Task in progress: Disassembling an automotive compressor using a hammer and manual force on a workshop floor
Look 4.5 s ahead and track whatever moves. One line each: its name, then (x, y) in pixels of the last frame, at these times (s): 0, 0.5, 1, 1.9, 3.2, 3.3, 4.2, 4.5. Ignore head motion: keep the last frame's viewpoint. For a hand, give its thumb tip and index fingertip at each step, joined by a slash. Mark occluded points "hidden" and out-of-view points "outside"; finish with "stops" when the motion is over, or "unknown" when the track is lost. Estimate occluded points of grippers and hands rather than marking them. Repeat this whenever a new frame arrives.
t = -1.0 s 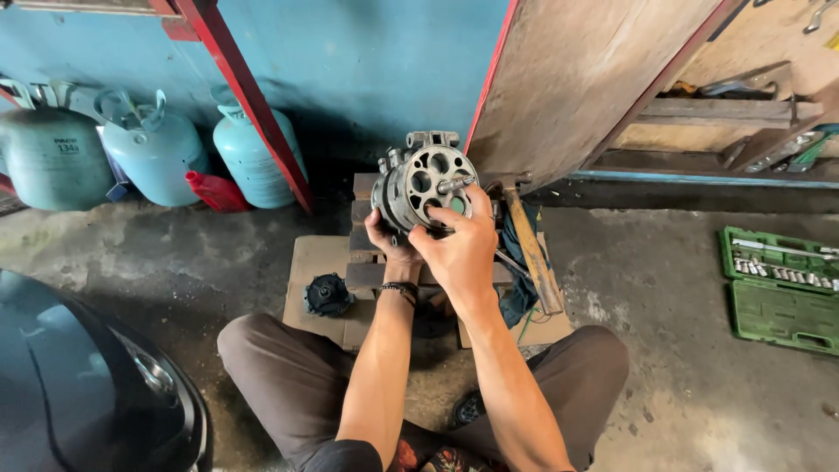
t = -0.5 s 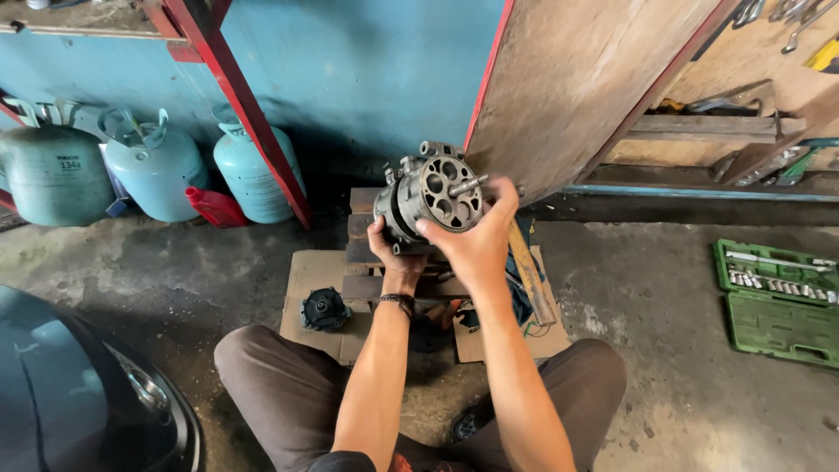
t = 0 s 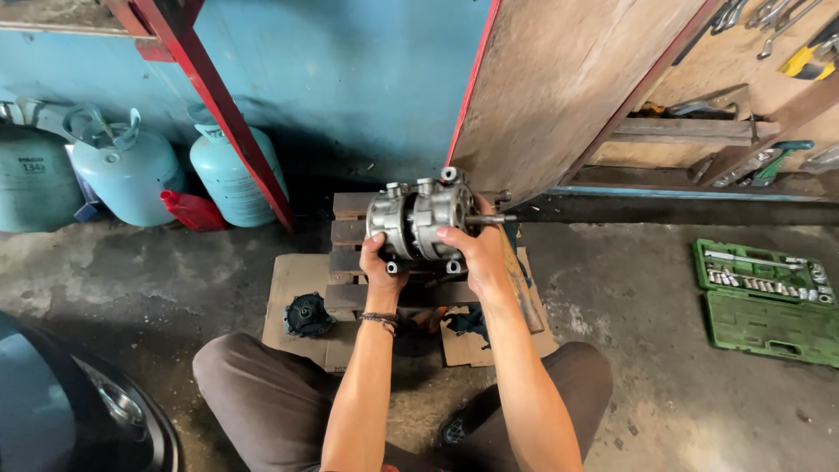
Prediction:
silver metal automotive compressor: (422, 223) (418, 224) (414, 225) (395, 209) (405, 213) (405, 213) (413, 215) (412, 216)
left hand: (377, 237)/(386, 218) (380, 232)/(384, 217) (374, 238)/(378, 213) (427, 257)/(387, 219) (425, 260)/(383, 222) (422, 260)/(383, 223) (403, 251)/(370, 213) (398, 256)/(360, 217)
right hand: (425, 229)/(463, 190) (433, 230)/(461, 195) (432, 231)/(463, 194) (374, 240)/(411, 174) (478, 244)/(509, 217) (502, 280)/(528, 257) (437, 340)/(437, 362) (428, 368)/(434, 373)

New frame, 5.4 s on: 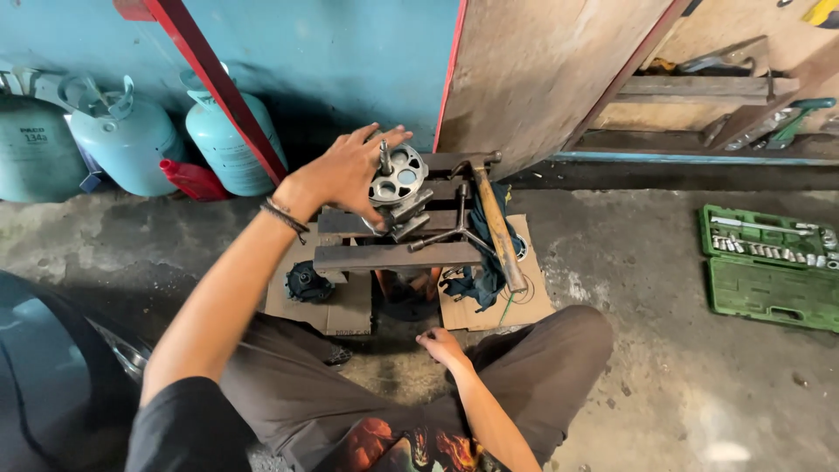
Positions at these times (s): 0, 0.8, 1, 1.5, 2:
left hand: (381, 233)/(407, 133) (374, 219)/(407, 142) (366, 223)/(403, 144) (370, 223)/(397, 143) (371, 218)/(395, 138)
right hand: (418, 339)/(423, 341) (378, 245)/(430, 208) (374, 237)/(415, 208) stops

